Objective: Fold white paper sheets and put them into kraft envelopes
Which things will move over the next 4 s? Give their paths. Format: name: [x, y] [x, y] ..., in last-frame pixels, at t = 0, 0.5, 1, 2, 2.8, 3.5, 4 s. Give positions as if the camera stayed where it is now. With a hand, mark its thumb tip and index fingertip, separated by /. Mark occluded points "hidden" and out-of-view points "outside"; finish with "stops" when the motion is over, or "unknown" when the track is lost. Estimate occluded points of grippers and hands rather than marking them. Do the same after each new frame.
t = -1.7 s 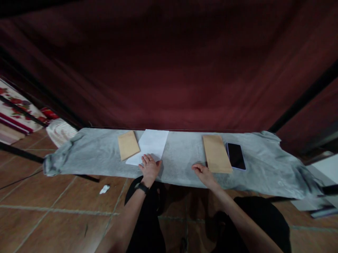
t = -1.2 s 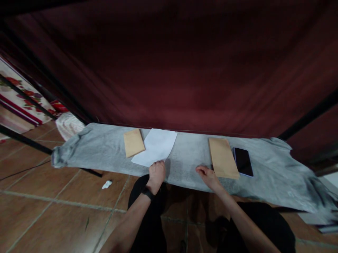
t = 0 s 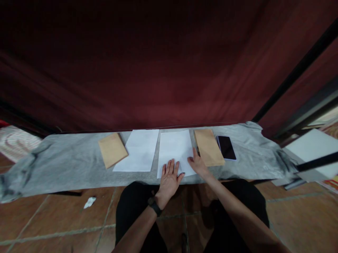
left hand: [182, 174]/[178, 163] [177, 167]/[179, 156] [169, 167]/[164, 158] [167, 148]/[164, 142] [170, 146]/[167, 139] [169, 145]/[166, 139] [181, 166]/[179, 156]
right hand: [190, 159]/[190, 148] [177, 165]/[177, 156] [182, 166]/[185, 155] [181, 147]/[184, 140] [178, 136]/[182, 130] [179, 167]/[179, 158] [180, 171]/[180, 161]

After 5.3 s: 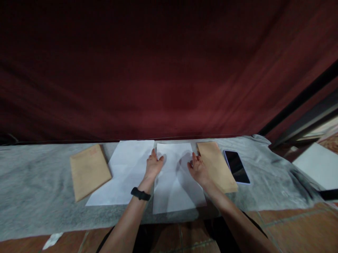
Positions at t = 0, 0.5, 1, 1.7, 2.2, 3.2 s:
right hand: [190, 163]/[192, 154] [191, 160]/[189, 158] [193, 156]/[191, 155] [188, 164]/[190, 152] [184, 221]/[172, 197] [188, 206]/[181, 202]

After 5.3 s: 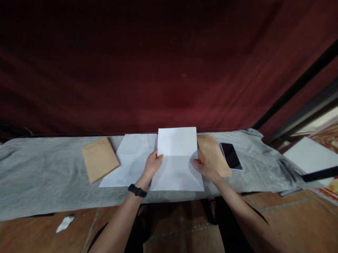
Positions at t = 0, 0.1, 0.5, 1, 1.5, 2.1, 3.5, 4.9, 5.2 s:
white paper sheet: [177, 158] [177, 162] [176, 163] [177, 161] [178, 162] [176, 165] [178, 160] [175, 157] [175, 157]
left hand: [162, 156]/[163, 156] [161, 159]/[162, 159] [161, 160]/[161, 157] [183, 179]/[180, 165] [174, 171]/[169, 161] [172, 154]/[169, 146] [167, 173]/[165, 178] [160, 156]/[160, 159] [160, 155]/[159, 158]

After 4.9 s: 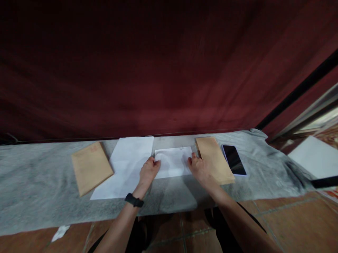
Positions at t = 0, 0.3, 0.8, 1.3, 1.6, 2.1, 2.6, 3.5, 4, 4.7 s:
left hand: [158, 162]/[157, 165] [157, 161]/[156, 163] [158, 161]/[156, 161] [158, 161]/[153, 159] [158, 161]/[156, 158] [182, 168]/[175, 156] [172, 167]/[165, 157] [180, 160]/[176, 151] [177, 157]/[173, 151] [171, 159]/[166, 151]

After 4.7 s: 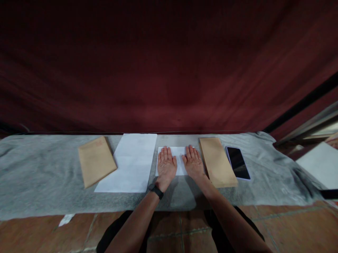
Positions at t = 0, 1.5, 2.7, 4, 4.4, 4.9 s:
left hand: [173, 158]/[168, 149] [174, 168]/[169, 157] [176, 168]/[172, 158] [171, 159]/[168, 149] stops
right hand: [184, 157]/[187, 148] [184, 162]/[187, 152] [184, 170]/[185, 158] [179, 159]/[179, 151] [186, 159]/[191, 149] [182, 172]/[183, 159]

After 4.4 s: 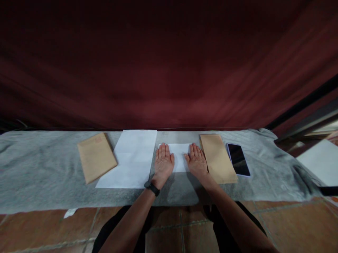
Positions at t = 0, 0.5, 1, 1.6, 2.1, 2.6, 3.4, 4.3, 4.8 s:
left hand: [171, 155]/[166, 146] [172, 155]/[166, 146] [180, 159]/[176, 148] [177, 163]/[172, 151] [175, 163]/[173, 152] [185, 162]/[184, 152] [172, 156]/[168, 147] [173, 168]/[168, 157] [176, 183]/[172, 169]
right hand: [186, 155]/[191, 145] [182, 168]/[183, 156] [187, 167]/[189, 155] [188, 167]/[190, 155] [181, 178]/[181, 164] [184, 178]/[187, 163] [190, 171]/[188, 162] [189, 170]/[193, 157] [182, 180]/[185, 166]

